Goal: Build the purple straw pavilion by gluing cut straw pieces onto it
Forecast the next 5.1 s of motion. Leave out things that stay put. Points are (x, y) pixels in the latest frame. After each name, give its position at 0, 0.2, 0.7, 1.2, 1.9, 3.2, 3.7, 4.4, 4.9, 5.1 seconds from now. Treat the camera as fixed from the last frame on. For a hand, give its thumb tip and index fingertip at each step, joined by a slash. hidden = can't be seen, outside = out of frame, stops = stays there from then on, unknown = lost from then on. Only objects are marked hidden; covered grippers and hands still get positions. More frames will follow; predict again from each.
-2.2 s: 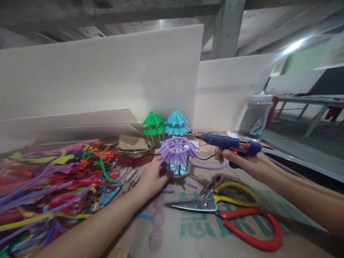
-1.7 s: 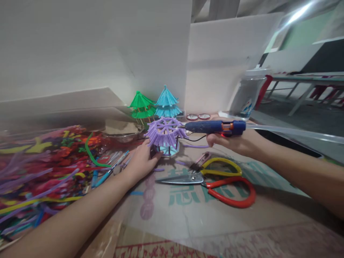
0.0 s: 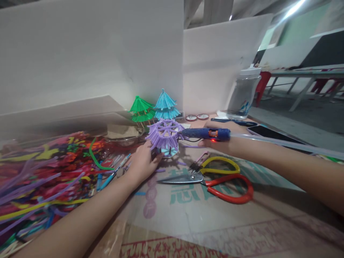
blue hot glue gun: (207, 133) (208, 133) (208, 134) (207, 136) (207, 136) (207, 137) (217, 109) (194, 120) stops
left hand: (162, 152)/(160, 142) (162, 153)/(160, 143) (161, 153)/(159, 144) (162, 152)/(159, 144) (162, 152)/(158, 145) (162, 153)/(160, 143) (161, 153)/(157, 155) (161, 153)/(158, 154) (161, 153)/(160, 150) (161, 153)/(160, 148)
right hand: (196, 142)/(205, 138) (196, 142)/(205, 140) (196, 143)/(206, 141) (197, 144)/(208, 140) (196, 145)/(207, 140) (197, 145)/(207, 141) (207, 116)/(207, 124) (194, 127)/(198, 123) (189, 154)/(194, 150) (193, 150)/(193, 153)

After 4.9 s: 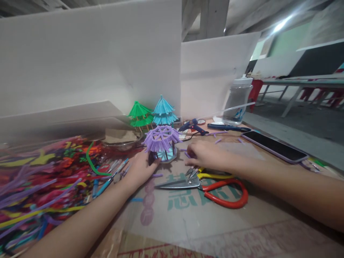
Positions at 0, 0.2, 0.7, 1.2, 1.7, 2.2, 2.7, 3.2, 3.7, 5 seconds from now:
short purple straw piece: (187, 154) (184, 152) (177, 147) (181, 143) stops
left hand: (159, 158)/(157, 154) (159, 158)/(158, 152) (160, 158)/(158, 156) (161, 158)/(160, 147) (161, 159)/(160, 148) (162, 159)/(160, 148) (161, 158)/(159, 149) (162, 158)/(161, 148) stops
right hand: (186, 159)/(191, 155) (190, 155)/(190, 157) (176, 147)/(179, 148) (181, 144)/(184, 148) (180, 145)/(185, 149) (179, 146)/(185, 150) (176, 149)/(180, 159) (176, 151)/(179, 155) (177, 150)/(181, 155) (178, 150)/(182, 156)

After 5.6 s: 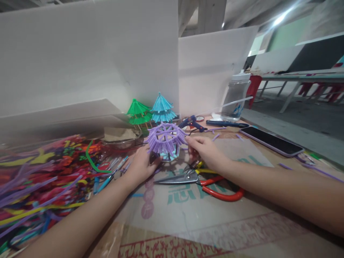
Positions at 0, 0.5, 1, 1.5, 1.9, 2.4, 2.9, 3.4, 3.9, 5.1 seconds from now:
long purple straw: (215, 138) (215, 138) (215, 138) (215, 138) (215, 138) (215, 138) (211, 142) hidden (187, 148) (192, 145)
short purple straw piece: (157, 171) (157, 171) (157, 171) (157, 171) (157, 171) (157, 171) (157, 171) (171, 167) (176, 164) (178, 166)
left hand: (161, 156)/(161, 145) (161, 156)/(162, 146) (160, 156)/(159, 156) (158, 152)/(158, 147) (148, 145)/(151, 142) (154, 150)/(154, 148) (153, 161)/(153, 164) (168, 169)/(167, 172) (179, 168)/(175, 164) (179, 170)/(180, 171)
right hand: (182, 136)/(190, 151) (185, 147)/(177, 141) (184, 142)/(178, 138) (192, 131)/(200, 138) (200, 134)/(199, 135) (205, 140)/(202, 142) unknown

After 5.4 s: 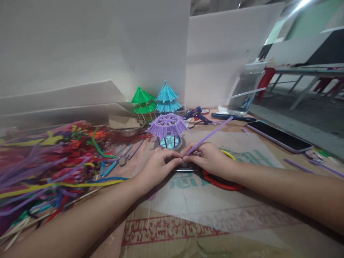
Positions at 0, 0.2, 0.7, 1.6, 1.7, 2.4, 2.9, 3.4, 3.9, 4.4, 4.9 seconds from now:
long purple straw: (206, 137) (206, 137) (191, 129) (185, 131) (185, 131) (185, 131) (185, 131) (185, 130) (187, 126) (186, 124) (186, 129)

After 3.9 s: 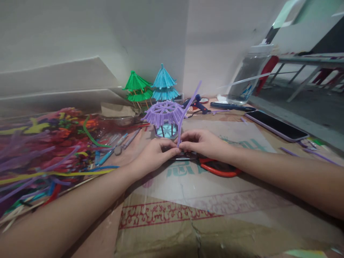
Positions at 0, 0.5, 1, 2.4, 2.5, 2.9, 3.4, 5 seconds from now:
long purple straw: (185, 113) (184, 111) (184, 116) (182, 116) (184, 115) (183, 116) (182, 117) (179, 105)
left hand: (181, 150)/(180, 154) (183, 149)/(182, 154) (180, 147)/(182, 155) (183, 153)/(182, 156) (182, 153)/(181, 156) (178, 144)/(181, 145) (181, 147)/(181, 154) (179, 143)/(177, 152)
right hand: (178, 147)/(179, 147) (178, 147)/(181, 149) (177, 145)/(183, 146) (177, 143)/(182, 145) (178, 141)/(183, 143) (178, 142)/(183, 144) (176, 143)/(182, 145) (213, 156)/(191, 153)

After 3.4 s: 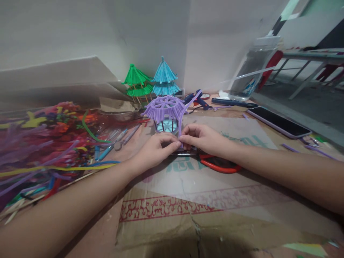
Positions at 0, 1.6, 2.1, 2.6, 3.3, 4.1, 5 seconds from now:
scissors with red and yellow handles: (198, 153) (198, 153) (210, 143) (225, 132) (214, 138) (214, 139) (205, 151)
long purple straw: (183, 112) (180, 100) (167, 100) (183, 100) (194, 107) (191, 101) (182, 95)
short purple straw piece: (180, 143) (174, 136) (171, 131) (176, 137) (180, 141) (179, 141) (176, 136)
left hand: (181, 143)/(182, 150) (180, 139)/(177, 147) (176, 135)/(176, 142) (181, 142)/(176, 151) (184, 149)/(180, 156) (183, 148)/(182, 153) (180, 140)/(179, 149)
right hand: (177, 139)/(182, 141) (214, 152)/(192, 149) unknown

